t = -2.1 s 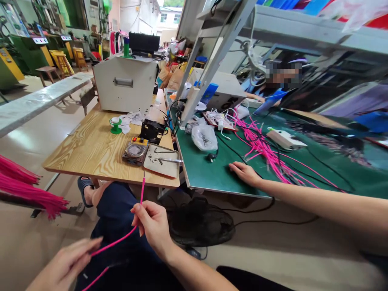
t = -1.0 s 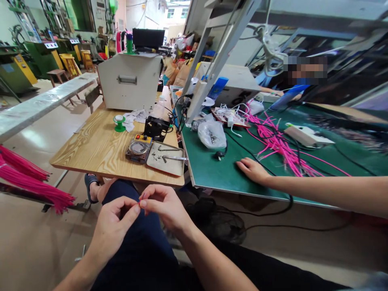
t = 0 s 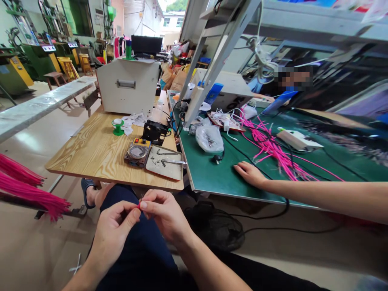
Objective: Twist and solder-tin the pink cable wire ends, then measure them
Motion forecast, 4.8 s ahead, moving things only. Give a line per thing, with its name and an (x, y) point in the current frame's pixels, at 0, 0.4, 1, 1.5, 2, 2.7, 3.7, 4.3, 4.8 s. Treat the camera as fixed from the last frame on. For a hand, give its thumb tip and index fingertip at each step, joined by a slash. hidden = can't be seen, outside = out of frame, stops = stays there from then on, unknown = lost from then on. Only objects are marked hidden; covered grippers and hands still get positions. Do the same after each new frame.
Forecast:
pink cable: (139, 206) (136, 208) (137, 211) (134, 207) (135, 210) (135, 210) (114, 226) (114, 228) (130, 211)
left hand: (142, 208)/(143, 214) (135, 207)/(137, 218) (136, 209)/(137, 225) (136, 210)/(138, 219) (140, 213)/(142, 216) (138, 211)/(142, 216) (134, 212)/(136, 210) stops
right hand: (139, 205)/(144, 205) (137, 216)/(137, 204) (137, 208)/(144, 206) (134, 208)/(140, 205) (134, 218)/(140, 206) (135, 213)/(143, 207) (131, 215)/(141, 210) (130, 214)/(139, 209) (129, 212)/(139, 209)

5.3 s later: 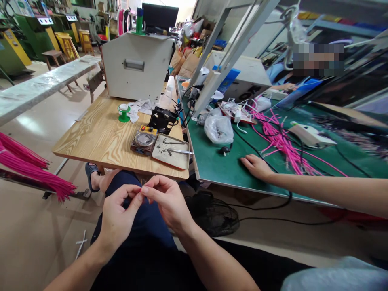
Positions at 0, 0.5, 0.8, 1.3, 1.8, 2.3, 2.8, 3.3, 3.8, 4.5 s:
pink cable: (141, 192) (142, 193) (142, 191) (143, 192) (140, 192) (140, 187) (143, 185) (152, 187) (185, 164) (190, 162)
left hand: (143, 192)/(144, 192) (144, 193)/(145, 192) (142, 193)/(144, 192) (144, 194)/(145, 193) (145, 194)/(143, 192) (141, 190)/(138, 186) (143, 190)/(133, 195) (137, 208)/(144, 211) (172, 188)/(180, 183) (188, 188)/(196, 178)
right hand: (139, 192)/(147, 189) (140, 193)/(146, 188) (139, 198)/(145, 187) (141, 192)/(150, 192) (141, 188)/(146, 189) (149, 201)/(149, 200) (144, 199)/(138, 189) (178, 124)/(176, 122) (147, 126)/(151, 128) (145, 132)/(148, 133)

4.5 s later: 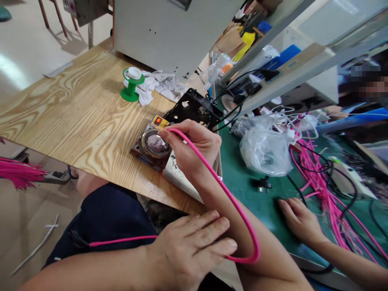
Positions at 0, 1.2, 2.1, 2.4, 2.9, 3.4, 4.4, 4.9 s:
pink cable: (255, 241) (243, 238) (243, 237) (244, 236) (247, 238) (239, 239) (235, 238) (248, 235)
left hand: (213, 260)/(232, 244) (211, 255)/(228, 234) (209, 255)/(228, 233) (207, 253)/(227, 232) (210, 257)/(230, 235) (209, 256)/(229, 234) (211, 259)/(229, 235) (208, 250)/(228, 235)
right hand: (160, 131)/(164, 135) (159, 129)/(160, 134) (159, 129)/(159, 134) (159, 128)/(160, 133) (160, 129)/(162, 133) (157, 133)/(154, 138) (158, 132)/(154, 138) (165, 125)/(170, 131)

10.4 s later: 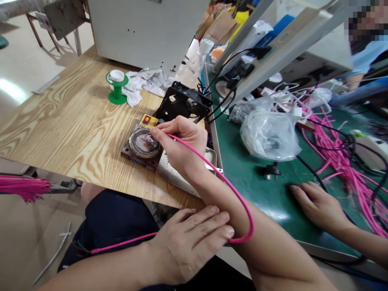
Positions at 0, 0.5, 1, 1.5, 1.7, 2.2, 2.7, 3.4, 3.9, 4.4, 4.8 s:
pink cable: (252, 229) (253, 229) (254, 229) (254, 229) (252, 233) (253, 236) (247, 235) (240, 232) (241, 232) (252, 238) (253, 218)
left hand: (207, 247)/(228, 228) (207, 246)/(227, 229) (206, 247)/(227, 229) (208, 248)/(227, 229) (210, 249)/(228, 231) (209, 249)/(228, 231) (212, 254)/(228, 232) (209, 250)/(227, 231) (210, 251)/(227, 231) (210, 252)/(226, 232) (205, 253)/(226, 234)
right hand: (152, 129)/(158, 140) (152, 128)/(160, 140) (153, 127)/(163, 139) (153, 128)/(160, 139) (153, 128)/(158, 138) (151, 129)/(156, 135) (148, 130)/(152, 134) (145, 132)/(148, 137) (145, 132)/(148, 138) (150, 127)/(154, 133) (151, 118)/(163, 126)

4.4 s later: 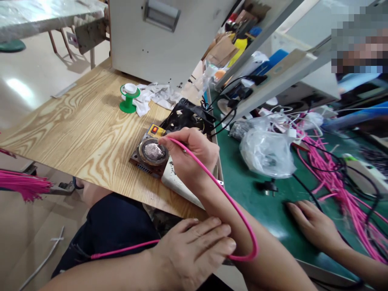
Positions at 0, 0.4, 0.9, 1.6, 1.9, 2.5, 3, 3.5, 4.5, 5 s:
pink cable: (255, 248) (255, 228) (257, 225) hidden hidden hidden hidden hidden hidden outside
right hand: (162, 137)/(165, 143) (166, 131)/(175, 138) (170, 132)/(180, 138) outside outside unknown

